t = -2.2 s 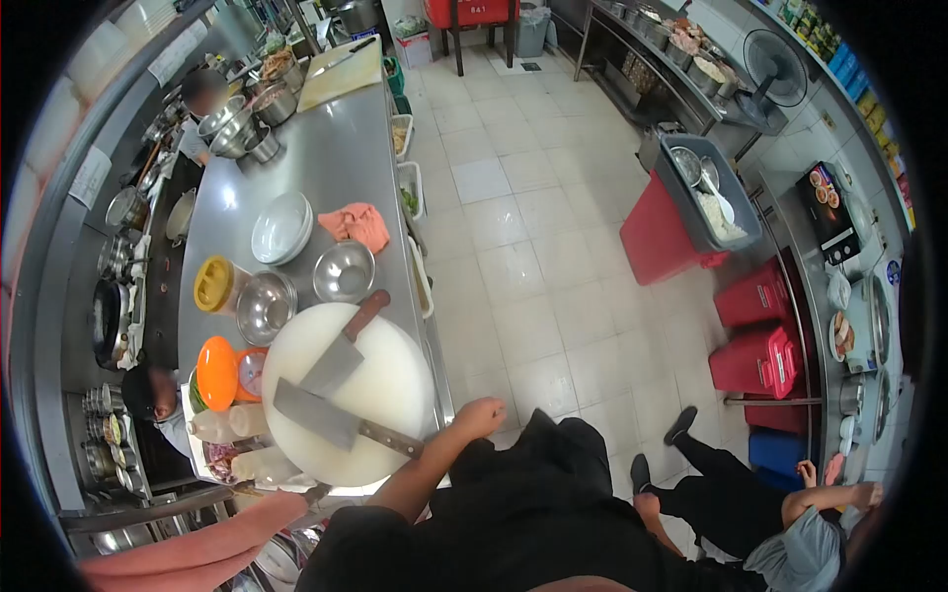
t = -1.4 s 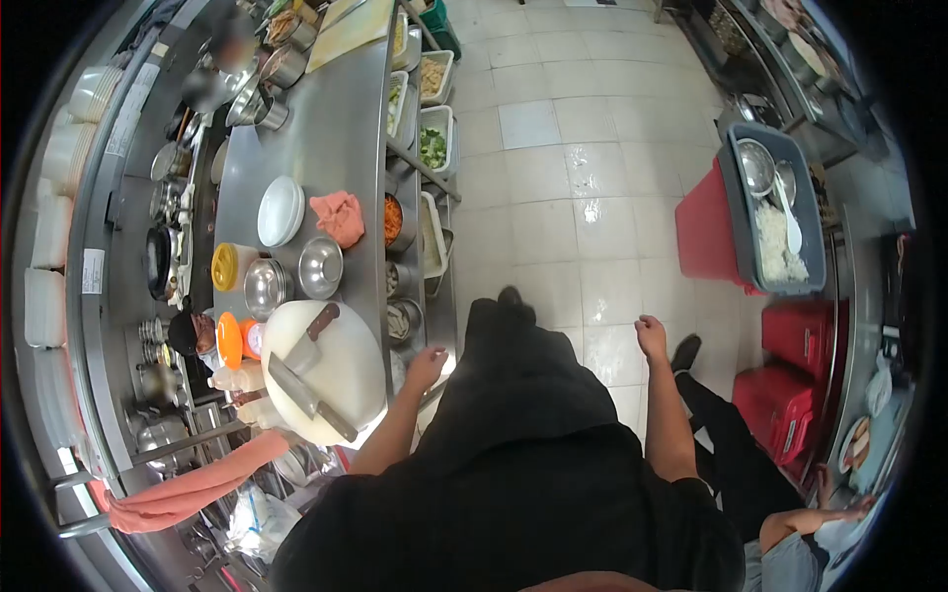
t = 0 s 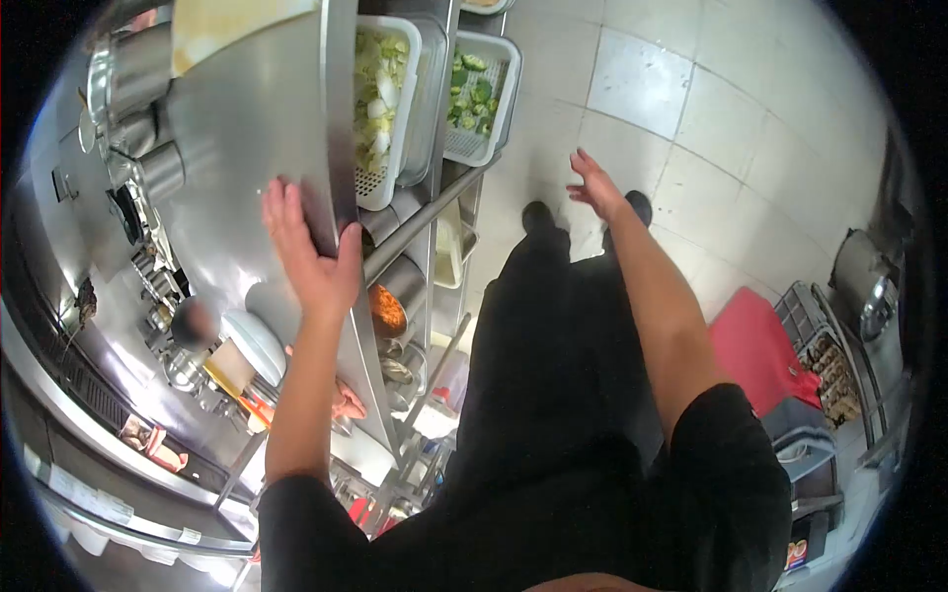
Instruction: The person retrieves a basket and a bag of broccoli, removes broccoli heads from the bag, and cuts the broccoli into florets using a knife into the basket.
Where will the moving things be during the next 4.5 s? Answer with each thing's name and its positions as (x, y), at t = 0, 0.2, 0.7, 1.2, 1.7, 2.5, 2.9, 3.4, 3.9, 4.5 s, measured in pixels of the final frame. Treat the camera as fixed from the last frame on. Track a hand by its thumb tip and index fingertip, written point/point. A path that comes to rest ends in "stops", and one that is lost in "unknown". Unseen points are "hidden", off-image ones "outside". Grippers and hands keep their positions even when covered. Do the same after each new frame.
white plastic basket of broccoli florets: (478, 98) (478, 98) (475, 105) (504, 117) (514, 113) (654, 239) outside (74, 504) hidden hidden
gray metal tray: (514, 111) (514, 111) (514, 116) (571, 130) (580, 136) (671, 268) (750, 415) (751, 286) outside hidden
small broccoli floret: hidden hidden hidden hidden hidden (630, 334) (626, 479) hidden hidden hidden
left hand: (352, 226)/(292, 184) (356, 225)/(286, 186) (327, 253)/(261, 237) (423, 248)/(413, 208) (547, 178)/(543, 159) (645, 398)/(665, 371) (628, 562)/(663, 549) outside outside unknown
right hand: (574, 159)/(580, 153) (537, 127)/(544, 121) (517, 113)/(515, 107) (574, 147)/(569, 145) (573, 166)/(567, 159) (699, 325)/(684, 314) (727, 458)/(721, 418) (691, 366)/(658, 318) outside unknown

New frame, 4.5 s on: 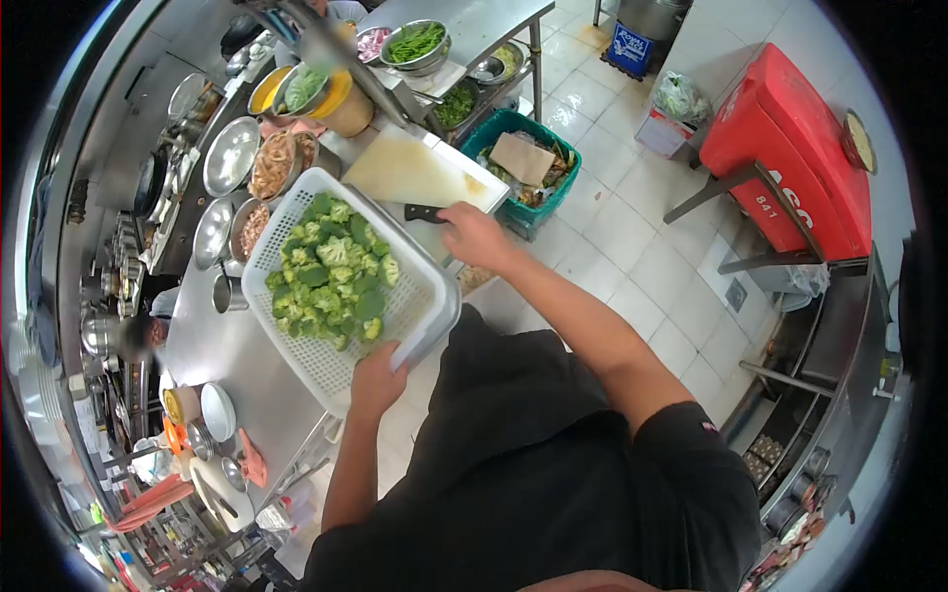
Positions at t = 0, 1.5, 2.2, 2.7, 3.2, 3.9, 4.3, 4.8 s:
gray metal tray: (422, 311) (425, 269) (388, 211) stops
clear plastic bag of broccoli: (681, 99) (681, 99) (681, 99) (675, 85) (674, 81) (640, 58) outside outside
left hand: (404, 362)/(397, 347) (429, 302)/(415, 284) (510, 269)/(469, 249) (609, 185)/(589, 190) (606, 181)/(590, 184) (602, 179)/(587, 185) (577, 207)/(566, 213) (566, 250)/(559, 256)
right hand: (450, 231)/(446, 219) (674, 228)/(674, 228) (671, 107)/(673, 92) (675, 96)/(675, 97) (675, 80)/(675, 81) (657, 33)/(658, 36) outside outside

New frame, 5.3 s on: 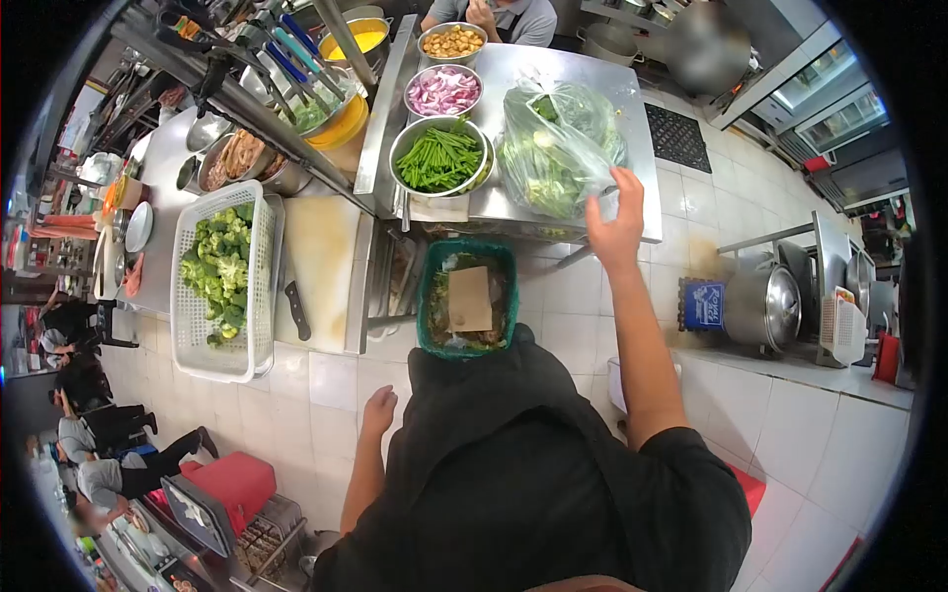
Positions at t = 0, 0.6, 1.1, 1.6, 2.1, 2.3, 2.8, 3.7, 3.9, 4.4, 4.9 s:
clear plastic bag of broccoli: (560, 148) (560, 148) (560, 148) (560, 148) (560, 148) (560, 148) (582, 136) (579, 137) (579, 136) (572, 144) (579, 149)
silver steel knife: (403, 206) (403, 206) (399, 183) (437, 240) (619, 238) (632, 235) (635, 204) (570, 109) (563, 107) (551, 162) (631, 205)
left hand: (393, 395)/(390, 387) (405, 402)/(403, 396) (391, 411)/(388, 404) (383, 405)/(381, 397) (438, 294)/(440, 276) (517, 220)/(523, 192) (563, 144)/(575, 134) (545, 103)/(533, 100) (548, 102)/(535, 105) (519, 107)/(508, 111) (569, 153)/(572, 139)
right hand: (593, 198)/(611, 169) (551, 211)/(548, 184) (394, 225)/(395, 198) (456, 267)/(454, 252) (613, 274)/(608, 271) (626, 272)/(621, 265) (638, 248)/(644, 219) (584, 159)/(583, 125) (576, 159)/(573, 125) (575, 204)/(568, 173) (636, 242)/(634, 221)

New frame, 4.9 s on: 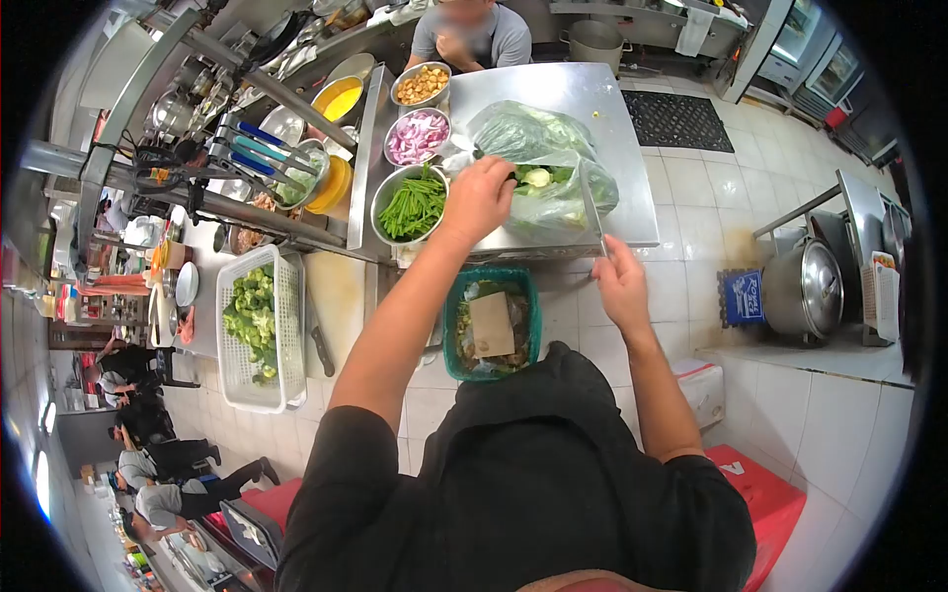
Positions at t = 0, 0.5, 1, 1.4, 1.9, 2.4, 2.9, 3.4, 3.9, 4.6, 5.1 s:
silver steel knife: (594, 219) (593, 252) (602, 205) (624, 183) (637, 147) (612, 64) (626, 243) (622, 270) (609, 283) (629, 277) (639, 204)
whole broccoli head: hidden hidden hidden hidden (568, 156) (568, 156) (592, 132) (642, 142) (692, 158) (618, 137) (623, 143)
left hand: (509, 183)/(510, 168) (548, 199)/(533, 175) (549, 199)/(535, 180) (537, 183)/(521, 168) (508, 190)/(485, 166) (512, 171)/(489, 139) (520, 158)/(519, 114) (515, 148)/(537, 111) (530, 147)/(559, 122) (514, 145)/(520, 106) (517, 148)/(509, 108)
right hand: (601, 259)/(599, 236) (602, 294)/(600, 273) (582, 243)/(602, 224) (602, 212)/(623, 194) (620, 180)/(632, 159) (606, 93)/(613, 91) (623, 275)/(618, 281) (620, 308)/(614, 303) (605, 320)/(602, 316) (622, 316)/(622, 312) (611, 243)/(602, 223)

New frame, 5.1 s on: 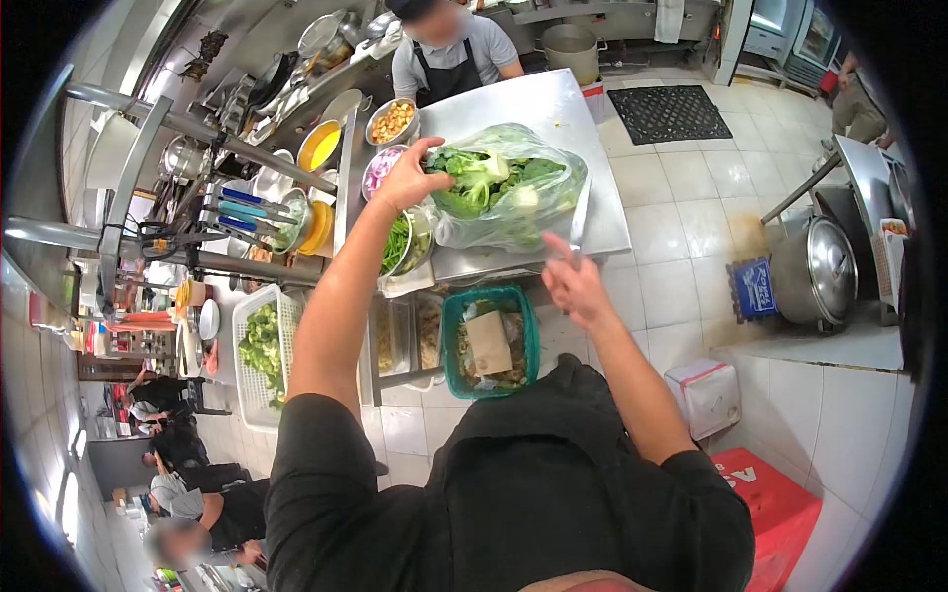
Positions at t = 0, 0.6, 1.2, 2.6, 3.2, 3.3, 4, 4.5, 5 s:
silver steel knife: (581, 216) (475, 150) (493, 170) (261, 376) (304, 318) (306, 319) (303, 358) stops
whole broccoli head: (465, 181) (427, 215) (213, 358) (215, 431) (197, 423) (194, 424) (183, 429) stops
left hand: (451, 183)/(444, 143) (452, 218)/(437, 181) (423, 282)/(424, 251) (249, 423)/(254, 417) (228, 416)/(231, 410) stops
right hand: (551, 262)/(545, 241) (475, 199)/(482, 182) (439, 220)/(448, 210) (272, 384)/(269, 378) (311, 327)/(314, 320) (313, 329)/(316, 321) (276, 400)/(271, 399) (253, 380)/(246, 372) (268, 364)/(259, 351)

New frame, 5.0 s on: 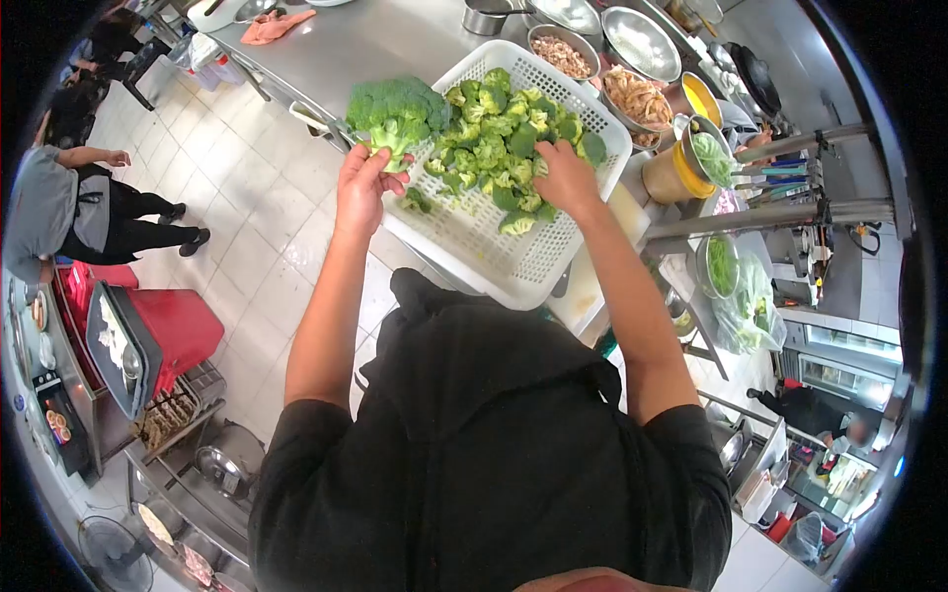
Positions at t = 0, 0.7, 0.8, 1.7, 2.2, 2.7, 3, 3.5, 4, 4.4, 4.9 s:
silver steel knife: (604, 243) (604, 243) (604, 243) (604, 243) (604, 243) (604, 243) (607, 224) (644, 210) (495, 190) stops
whole broccoli head: (397, 118) (397, 120) (399, 119) (398, 121) (395, 120) (405, 123) (409, 123) (430, 135) (478, 144) (469, 149) (442, 141)
left hand: (383, 148)/(392, 143) (381, 151)/(391, 142) (383, 150)/(392, 143) (382, 151)/(392, 144) (382, 150)/(388, 146) (390, 149)/(396, 148) (394, 146)/(397, 149) (409, 155)/(420, 160) (455, 166)/(453, 174) (450, 170)/(448, 177) (430, 165)/(427, 167)
right hand: (542, 180)/(539, 146) (505, 222)/(489, 196) (510, 224)/(490, 202) (548, 146)/(548, 108) (435, 214)/(415, 206) (615, 129)/(622, 115) (602, 239)/(612, 225) (620, 235)/(619, 225) (508, 211)/(501, 198) (498, 202)/(495, 194) (511, 212)/(505, 201)

